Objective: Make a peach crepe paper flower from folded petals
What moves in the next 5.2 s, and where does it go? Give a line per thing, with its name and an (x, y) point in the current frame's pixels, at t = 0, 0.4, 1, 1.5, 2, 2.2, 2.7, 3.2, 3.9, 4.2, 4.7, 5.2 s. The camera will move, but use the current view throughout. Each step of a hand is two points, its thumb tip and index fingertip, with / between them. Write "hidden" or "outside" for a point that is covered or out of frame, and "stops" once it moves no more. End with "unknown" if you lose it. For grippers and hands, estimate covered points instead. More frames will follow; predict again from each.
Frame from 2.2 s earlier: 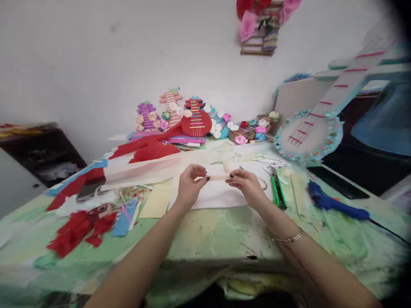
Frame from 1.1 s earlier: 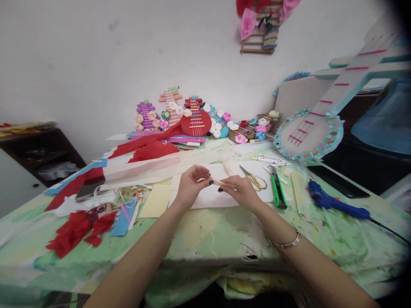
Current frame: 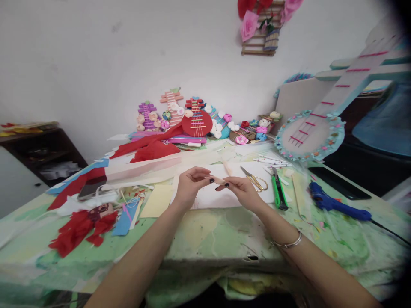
left hand: (214, 179)/(210, 173) (212, 179)/(208, 175) (217, 183)/(215, 182) (211, 176)/(209, 180) (219, 189)/(216, 183) (215, 186)/(212, 183) (207, 178)/(206, 182) (199, 178)/(196, 176) (193, 184)/(198, 186) (191, 183)/(196, 186) (193, 175)/(189, 180) (202, 184)/(194, 185)
right hand: (224, 182)/(217, 188) (224, 182)/(217, 189) (223, 184)/(217, 192) (222, 183)/(220, 194) (221, 186)/(220, 196) (220, 187)/(220, 196) (223, 185)/(223, 194) (231, 178)/(232, 178) (232, 175)/(233, 175) (231, 175)/(231, 175) (231, 176)/(230, 175) (225, 182)/(224, 182)

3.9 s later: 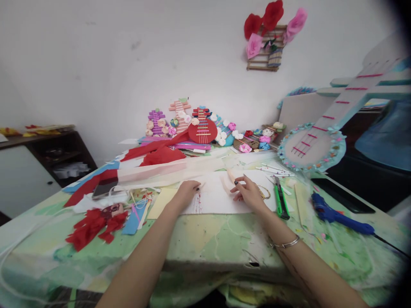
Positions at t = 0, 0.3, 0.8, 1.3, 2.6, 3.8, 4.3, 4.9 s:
peach crepe paper sheet: (203, 181) (203, 180) (204, 181) (206, 184) (211, 197) (219, 185) (213, 201) (217, 201)
left hand: (197, 189)/(202, 192) (196, 188)/(200, 192) (198, 181)/(194, 185) (206, 189)/(199, 190) (212, 196)/(209, 196) unknown
right hand: (235, 182)/(236, 183) (235, 183)/(235, 182) (234, 183)/(233, 182) (229, 189)/(228, 189) (222, 198)/(221, 196) (232, 185)/(231, 193) (225, 196)/(222, 194) (227, 206)/(224, 204)

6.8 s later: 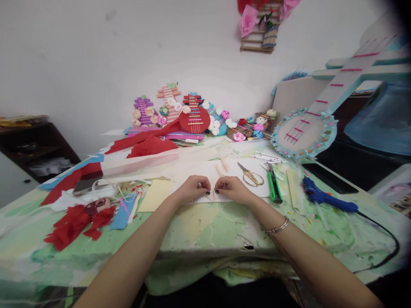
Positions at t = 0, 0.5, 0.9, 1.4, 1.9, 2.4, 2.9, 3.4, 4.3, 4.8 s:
left hand: (206, 192)/(209, 193) (205, 190)/(208, 190) (205, 191)/(209, 192) (207, 192)/(210, 192) (207, 191)/(211, 192) (206, 191)/(211, 192) (207, 191)/(211, 192) (206, 191)/(211, 192) (209, 198)/(215, 200) (204, 206)/(215, 204)

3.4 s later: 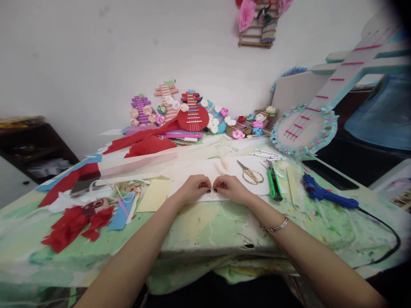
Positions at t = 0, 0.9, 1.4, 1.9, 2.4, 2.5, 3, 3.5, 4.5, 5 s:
left hand: (205, 190)/(210, 191) (209, 196)/(214, 199) (204, 205)/(214, 202) (215, 215)/(219, 196) (216, 216)/(218, 197) (216, 216)/(218, 197) (216, 216)/(219, 196) (215, 216)/(218, 195) (216, 216)/(218, 198) (215, 219)/(217, 198)

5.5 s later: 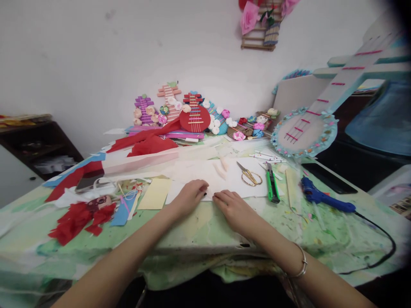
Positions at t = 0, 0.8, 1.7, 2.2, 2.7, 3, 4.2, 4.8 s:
left hand: (204, 192)/(208, 190) (205, 190)/(207, 191) (205, 189)/(207, 192) (204, 189)/(206, 192) (206, 192)/(206, 190) (202, 190)/(204, 188) (213, 212)/(220, 194) (212, 209)/(215, 194)
right hand: (221, 208)/(213, 202) (221, 207)/(212, 200) (222, 207)/(212, 200) (221, 208)/(210, 198) (221, 208)/(210, 198) (221, 208)/(210, 199) (226, 205)/(216, 193) (226, 202)/(214, 192)

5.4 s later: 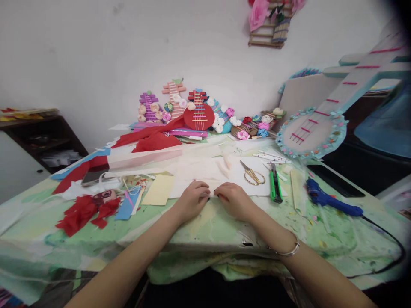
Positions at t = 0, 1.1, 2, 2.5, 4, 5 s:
peach crepe paper sheet: (213, 192) (216, 192) (215, 202) (221, 204) (216, 200) (219, 203)
white paper sheet: (218, 180) (219, 181) (218, 192) (217, 193) (219, 189) (219, 189)
left hand: (206, 196)/(211, 196) (206, 203)/(212, 192) (209, 239)/(202, 203) (212, 219)/(216, 211) (208, 196)/(213, 199) (214, 197)/(219, 202)
right hand: (221, 195)/(215, 197) (229, 193)/(224, 196) (243, 215)/(242, 198) (238, 214)/(232, 208) (226, 196)/(221, 200) (227, 198)/(216, 191)

